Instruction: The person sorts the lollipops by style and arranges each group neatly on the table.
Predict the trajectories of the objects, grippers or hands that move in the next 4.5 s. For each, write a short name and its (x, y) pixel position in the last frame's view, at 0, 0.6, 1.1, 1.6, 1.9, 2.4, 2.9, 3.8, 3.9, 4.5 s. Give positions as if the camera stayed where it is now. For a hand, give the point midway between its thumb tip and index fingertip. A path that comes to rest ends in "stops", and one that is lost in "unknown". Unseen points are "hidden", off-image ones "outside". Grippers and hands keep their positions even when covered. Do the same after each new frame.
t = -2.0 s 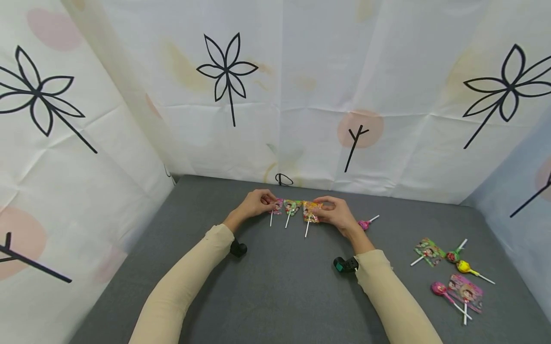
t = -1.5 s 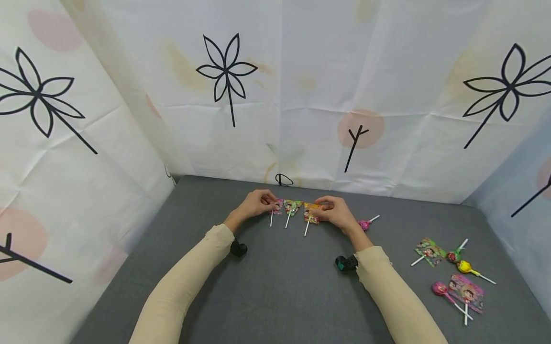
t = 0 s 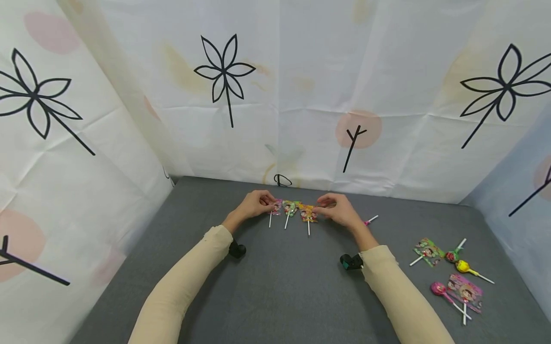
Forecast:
right hand: (315, 207) (328, 200) (340, 202) (359, 212) (370, 220) (387, 227) (411, 236) (459, 267) (464, 269) (468, 280)

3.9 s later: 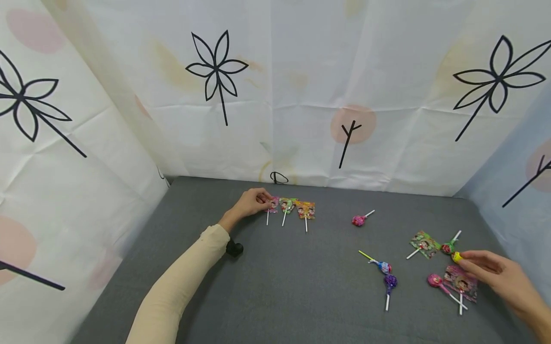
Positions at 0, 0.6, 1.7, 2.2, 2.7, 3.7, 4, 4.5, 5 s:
flat lollipop in pink wrapper: (461, 284) (460, 283) (461, 278) (464, 276) (459, 270) (424, 244) (413, 241) (390, 230) (365, 219)
right hand: (460, 261) (464, 272) (462, 275) (468, 268) (463, 262) (431, 237) (419, 234) (397, 227) (370, 216)

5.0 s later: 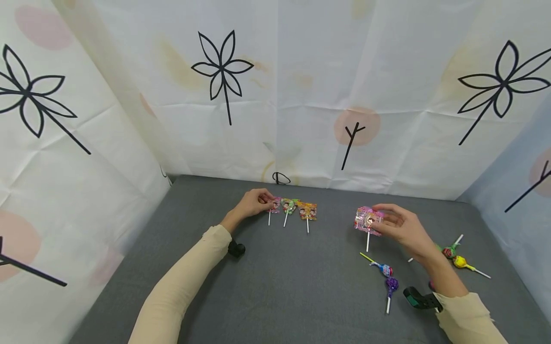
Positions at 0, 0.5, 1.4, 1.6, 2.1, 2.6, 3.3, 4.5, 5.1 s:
flat lollipop in pink wrapper: (369, 221) (346, 215) (332, 211) (330, 212) stops
right hand: (373, 218) (349, 214) (333, 207) (332, 209) stops

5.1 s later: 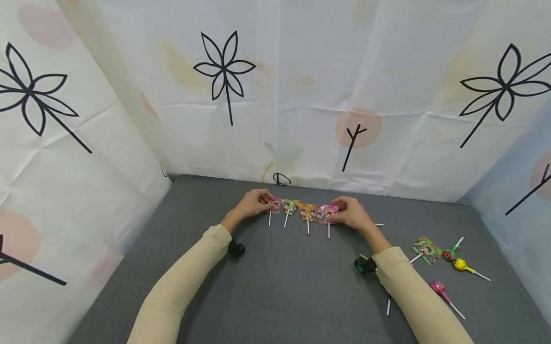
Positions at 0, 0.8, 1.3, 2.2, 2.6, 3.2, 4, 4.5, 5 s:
right hand: (329, 211) (328, 212) (327, 211) (340, 197) (358, 197) (389, 204) (438, 227) (435, 241) (433, 245)

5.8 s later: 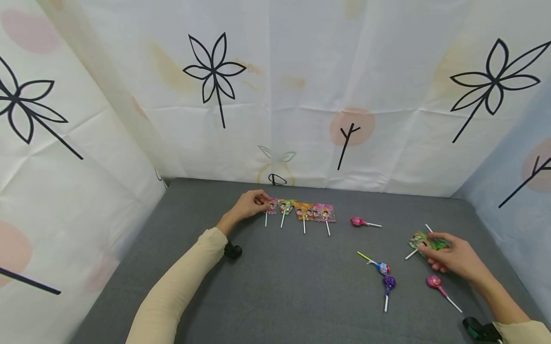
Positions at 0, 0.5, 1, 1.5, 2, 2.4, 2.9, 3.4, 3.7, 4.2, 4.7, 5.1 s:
flat lollipop in green wrapper: (424, 244) (423, 244) (422, 244) (419, 250) (409, 251) (410, 251) (411, 250) (409, 244) (410, 238) (405, 228) (386, 220) (370, 212)
right hand: (425, 244) (426, 244) (423, 244) (424, 250) (419, 250) (411, 251) (412, 254) (416, 249) (419, 241) (412, 228) (392, 215) (375, 205)

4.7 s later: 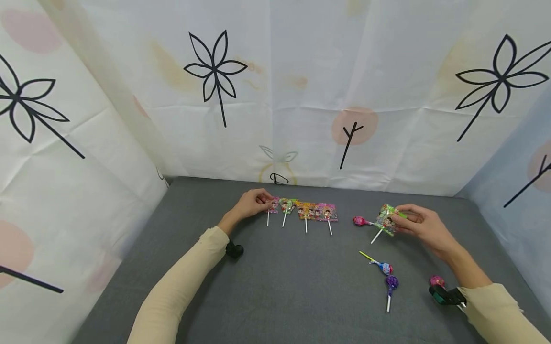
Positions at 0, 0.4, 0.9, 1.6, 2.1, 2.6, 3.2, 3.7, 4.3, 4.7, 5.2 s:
flat lollipop in green wrapper: (388, 220) (373, 212) (359, 205) (350, 204) (347, 205) (348, 210) (348, 213) stops
right hand: (394, 215) (378, 205) (363, 198) (351, 197) (347, 199) (350, 203) (348, 207) (347, 209) (353, 207) (360, 209) (368, 215)

